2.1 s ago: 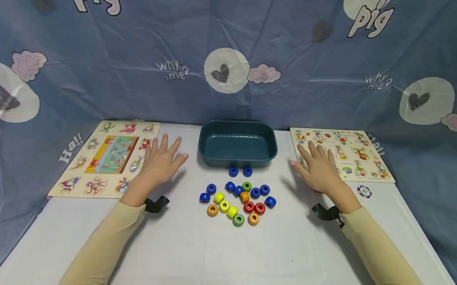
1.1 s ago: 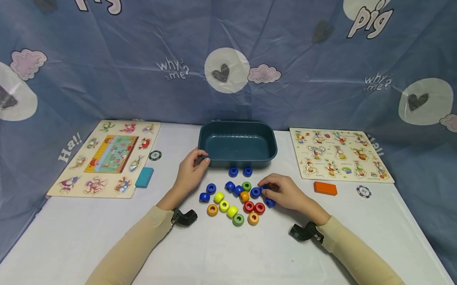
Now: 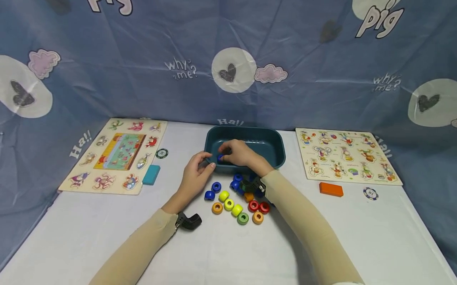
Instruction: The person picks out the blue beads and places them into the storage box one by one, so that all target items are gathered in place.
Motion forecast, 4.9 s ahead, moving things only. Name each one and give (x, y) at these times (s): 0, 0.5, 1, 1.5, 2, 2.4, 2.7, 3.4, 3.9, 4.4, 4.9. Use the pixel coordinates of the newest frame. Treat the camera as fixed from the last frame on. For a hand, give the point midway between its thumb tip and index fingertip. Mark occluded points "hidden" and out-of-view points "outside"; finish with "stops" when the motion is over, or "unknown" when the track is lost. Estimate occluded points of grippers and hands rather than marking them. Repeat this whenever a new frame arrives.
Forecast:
blue bead: (275, 202) (275, 202) (275, 201) (276, 201) (275, 177) (241, 151) (226, 157) (220, 155) stops
right hand: (215, 155) (239, 156) (267, 202) (266, 205) (265, 180) (233, 155) (221, 157) (230, 155) (257, 186) (255, 195) (254, 188)

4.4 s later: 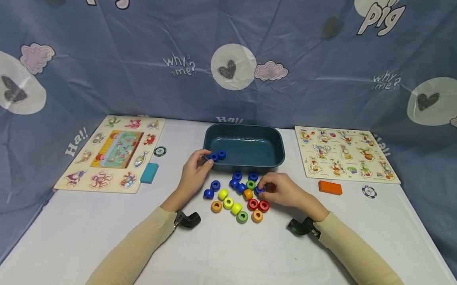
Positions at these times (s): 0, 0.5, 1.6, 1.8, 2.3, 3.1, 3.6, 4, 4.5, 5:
blue bead: (259, 190) (259, 184) (225, 157) stops
blue bead: (208, 194) (208, 194) (208, 194) (208, 194) (208, 194) (209, 194) (218, 159) (234, 145) (239, 147) (239, 154)
right hand: (254, 194) (253, 187) (222, 151) (223, 156) (207, 181) (200, 195) (214, 160) (227, 145) (232, 146) (235, 153)

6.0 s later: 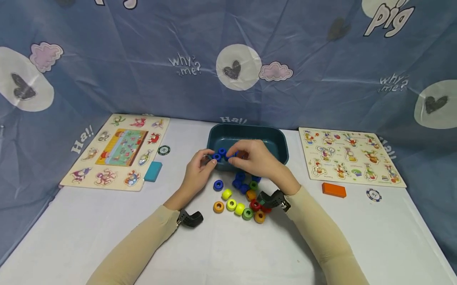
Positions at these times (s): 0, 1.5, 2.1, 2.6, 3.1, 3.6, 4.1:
blue bead: (218, 185) (221, 164) (249, 150) (244, 157) (242, 160) stops
right hand: (224, 160) (219, 166) (242, 150) (240, 158) (238, 160) (249, 161) (254, 182)

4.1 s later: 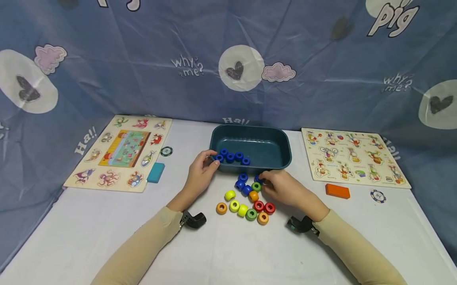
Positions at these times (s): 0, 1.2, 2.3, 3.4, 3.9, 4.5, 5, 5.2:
blue bead: (259, 179) (255, 141) (248, 155) stops
blue bead: (240, 185) (240, 185) (240, 185) (239, 187) (238, 189) (248, 154) (255, 155) (256, 157)
right hand: (257, 183) (249, 141) (245, 153) (230, 189) (231, 191) (239, 156) (248, 156) (249, 159)

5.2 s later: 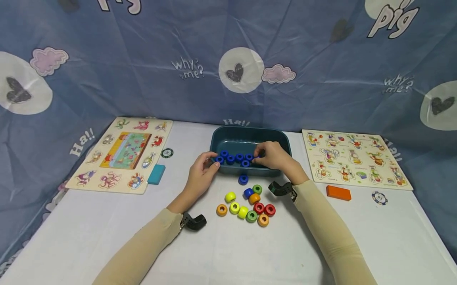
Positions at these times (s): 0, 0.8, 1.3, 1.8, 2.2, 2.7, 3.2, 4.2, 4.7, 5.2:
blue bead: (248, 193) (248, 193) (248, 193) (248, 193) (248, 193) (247, 191) (248, 190) (258, 153) stops
right hand: (249, 160) (250, 161) (249, 160) (249, 157) (239, 184) (239, 194) (239, 192) (253, 154) stops

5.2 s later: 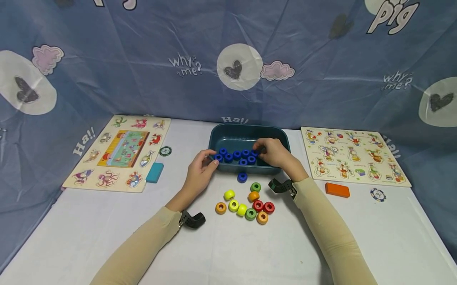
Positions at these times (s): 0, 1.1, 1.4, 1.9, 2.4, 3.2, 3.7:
blue bead: (242, 177) (242, 177) (241, 181) (243, 182) (253, 147) (261, 154) (260, 160)
right hand: (253, 153) (236, 183) (236, 185) (236, 186) (248, 154) (256, 155) (256, 160)

